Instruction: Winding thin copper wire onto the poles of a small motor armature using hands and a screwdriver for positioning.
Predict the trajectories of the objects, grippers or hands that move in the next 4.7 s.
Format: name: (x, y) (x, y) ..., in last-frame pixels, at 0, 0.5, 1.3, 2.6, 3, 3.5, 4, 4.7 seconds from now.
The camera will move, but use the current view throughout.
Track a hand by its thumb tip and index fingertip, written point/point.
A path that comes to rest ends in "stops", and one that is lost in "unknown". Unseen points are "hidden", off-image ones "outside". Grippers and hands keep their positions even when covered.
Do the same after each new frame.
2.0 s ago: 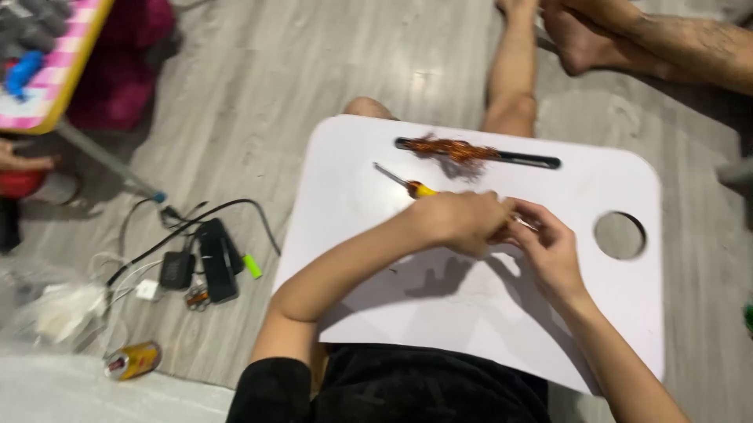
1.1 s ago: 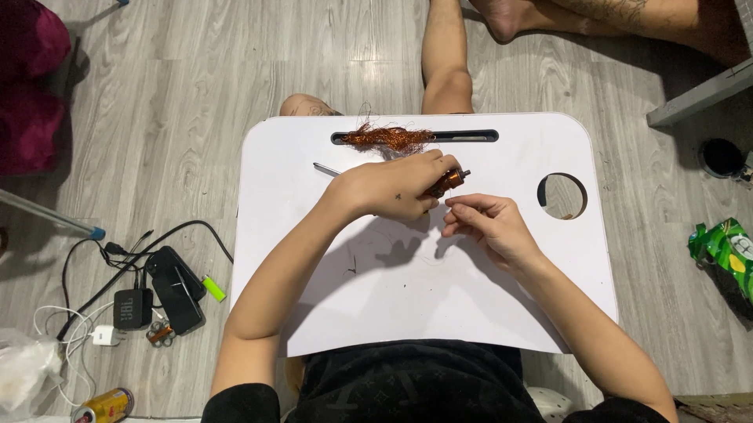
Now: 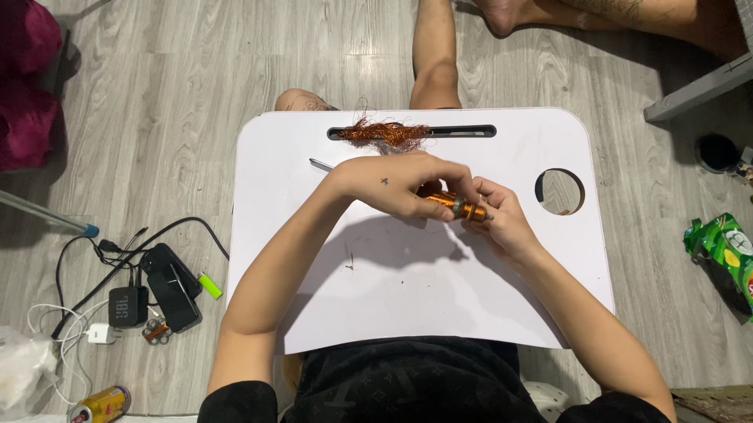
copper-wound motor armature: (452, 204) (426, 222) (401, 235) (328, 171) (312, 163) (304, 160) (290, 157) (290, 166)
thin copper wire strand: hidden hidden hidden (384, 243) (383, 230) (415, 225) (417, 228) hidden
left hand: (448, 213)/(465, 205) (422, 231)/(443, 193) (401, 239)/(413, 235) (313, 158)/(313, 157) (300, 154)/(298, 154) (286, 145)/(285, 145) (267, 144)/(265, 145) (272, 154)/(269, 156)
right hand: (463, 196)/(464, 200) (447, 203)/(464, 207) (420, 251)/(440, 256) (430, 303)/(404, 287) (471, 298)/(460, 308) (468, 264)/(490, 264) (492, 231)/(483, 247) (500, 239)/(488, 257)

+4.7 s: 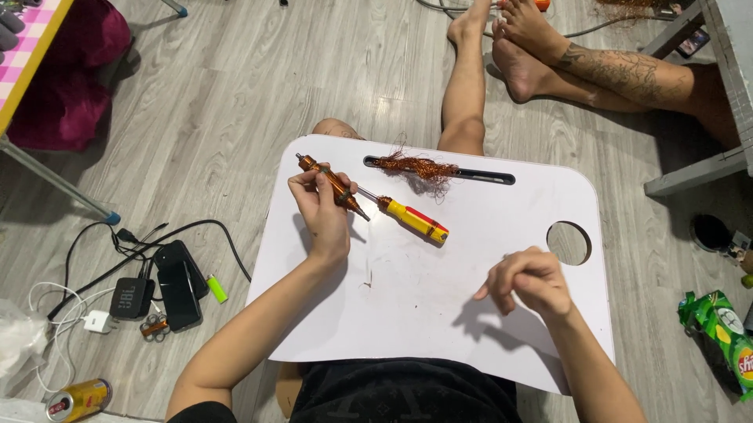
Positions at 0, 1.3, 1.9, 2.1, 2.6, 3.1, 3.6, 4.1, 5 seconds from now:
copper-wound motor armature: (332, 186) (315, 173) (339, 182) (355, 188) (393, 223) (413, 242) (419, 254) (417, 258) (432, 281)
thin copper wire strand: hidden (443, 257) (472, 216) (478, 213) (477, 262) (466, 286) (452, 316) (448, 314) (466, 340)
left hand: (318, 173)/(315, 174) (298, 160)/(297, 162) (333, 165)/(331, 162) (353, 174)/(351, 169) (393, 209)/(392, 199) (409, 240)/(409, 233) (422, 258)/(423, 243) (423, 251)/(423, 240) (440, 302)/(450, 278)
right hand: (519, 280)/(504, 295) (503, 254)/(493, 272) (539, 224)/(535, 229) (550, 217)/(543, 216) (543, 223)/(545, 197) (457, 289)/(455, 252) (455, 263)/(453, 262) (450, 276)/(437, 279) (453, 265)/(449, 260)

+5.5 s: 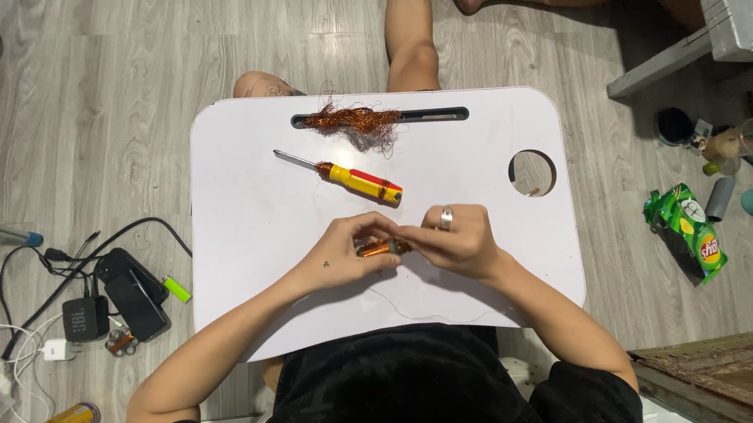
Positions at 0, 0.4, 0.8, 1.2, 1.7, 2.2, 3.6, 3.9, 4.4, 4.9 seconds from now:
copper-wound motor armature: (381, 247) (380, 225) (377, 213) (387, 266) (385, 250) (360, 200) (374, 209) (377, 221) (395, 266) (388, 278)
thin copper wire strand: (409, 314) (413, 294) (410, 291) (398, 229) (405, 220) (400, 219) (401, 289) (396, 290) (436, 287) (419, 252)
left hand: (395, 261)/(397, 233) (388, 244)/(389, 213) (376, 233)/(381, 203) (390, 282)/(394, 229) (396, 269)/(399, 237) (359, 204)/(360, 186) (371, 213)/(376, 183) (374, 220)/(372, 184) (396, 273)/(409, 245) (392, 294)/(401, 273)
right hand: (404, 230)/(401, 231) (410, 232)/(402, 236) (405, 226)/(396, 230) (404, 217)/(413, 219) (422, 206)/(426, 207) (413, 215)/(406, 216) (401, 227)/(407, 233) (408, 224)/(413, 227) (434, 251)/(437, 244) (425, 251)/(423, 250)

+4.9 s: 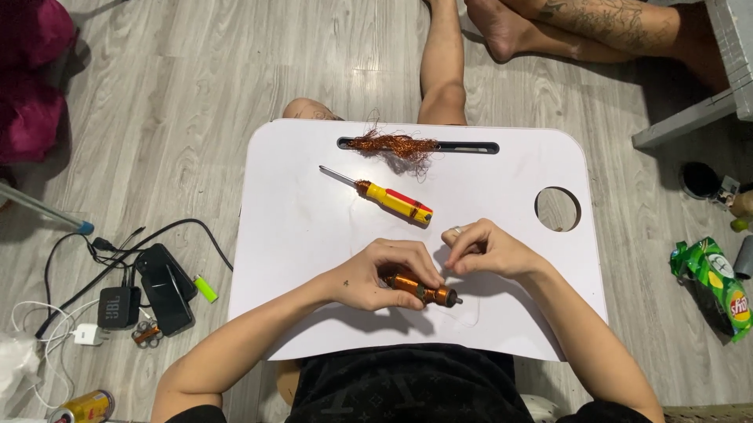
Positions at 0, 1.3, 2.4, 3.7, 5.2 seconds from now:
copper-wound motor armature: (420, 289) (406, 226) (403, 240) (409, 278) (406, 240)
thin copper wire strand: (447, 270) (442, 236) (436, 245) (425, 242) (444, 241)
left hand: (423, 305)/(433, 286) (401, 230)/(413, 223) (413, 248)/(418, 240) (415, 285)/(423, 262) (405, 243)/(415, 236)
right hand: (453, 270)/(451, 268) (445, 244)/(445, 249) (441, 240)/(443, 243) (423, 261)/(446, 265) (449, 237)/(467, 253)

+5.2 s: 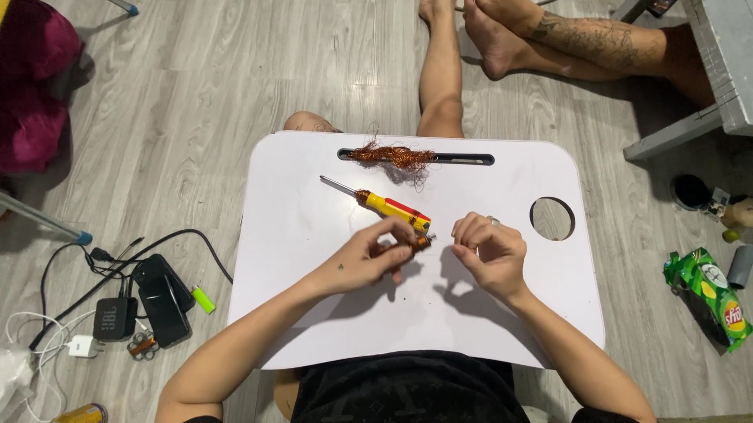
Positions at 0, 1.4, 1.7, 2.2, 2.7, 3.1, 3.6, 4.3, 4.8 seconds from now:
copper-wound motor armature: (407, 247) (412, 282) (409, 271) (398, 231) (409, 259) (412, 283) (409, 285) (407, 267) (390, 242)
thin copper wire strand: (445, 247) (428, 262) (423, 261) (415, 261) hidden hidden hidden hidden hidden
left hand: (406, 250)/(416, 242) (417, 286)/(421, 278) (411, 271)/(415, 265) (398, 232)/(398, 226) (416, 273)/(413, 247) (418, 299)/(419, 263) (415, 303)/(419, 281) (413, 278)/(418, 258) (388, 224)/(386, 215)
right hand: (449, 243)/(467, 259) (432, 256)/(446, 262) (454, 248)/(464, 266) (429, 274)/(422, 277) (429, 244)/(423, 244) (426, 259)/(426, 262) (427, 268)/(427, 264) (441, 256)/(433, 239) (415, 295)/(399, 280)

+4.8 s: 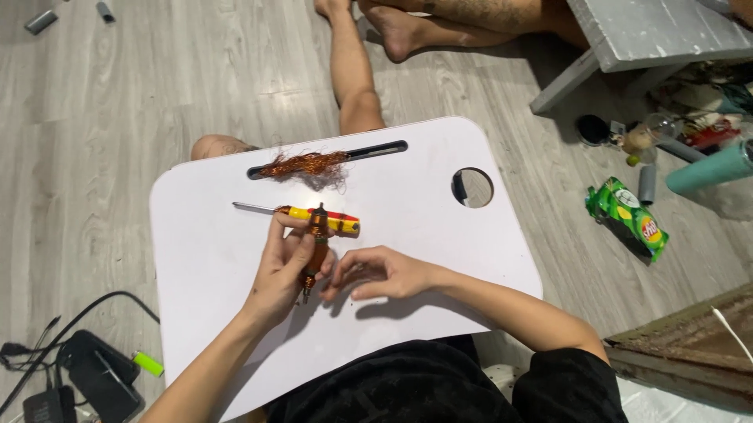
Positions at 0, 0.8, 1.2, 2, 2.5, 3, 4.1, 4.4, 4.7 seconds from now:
copper-wound motor armature: (314, 250) (284, 236) (278, 232) (275, 219) (278, 226) (269, 221) (241, 214) (236, 219) (218, 215)
left hand: (307, 233)/(305, 224) (262, 219)/(264, 217) (255, 214)/(254, 216) (256, 203)/(251, 207) (259, 209)/(261, 208) (249, 209)/(252, 207) (217, 200)/(216, 204) (207, 206)/(210, 208) (195, 203)/(191, 206)
right hand: (351, 297)/(333, 286) (373, 259)/(363, 266) (347, 297)/(342, 291) (379, 309)/(371, 321) (368, 308)/(371, 321) (370, 314)/(363, 328) (436, 298)/(427, 314) (402, 260)/(388, 275) (393, 283)/(386, 295)

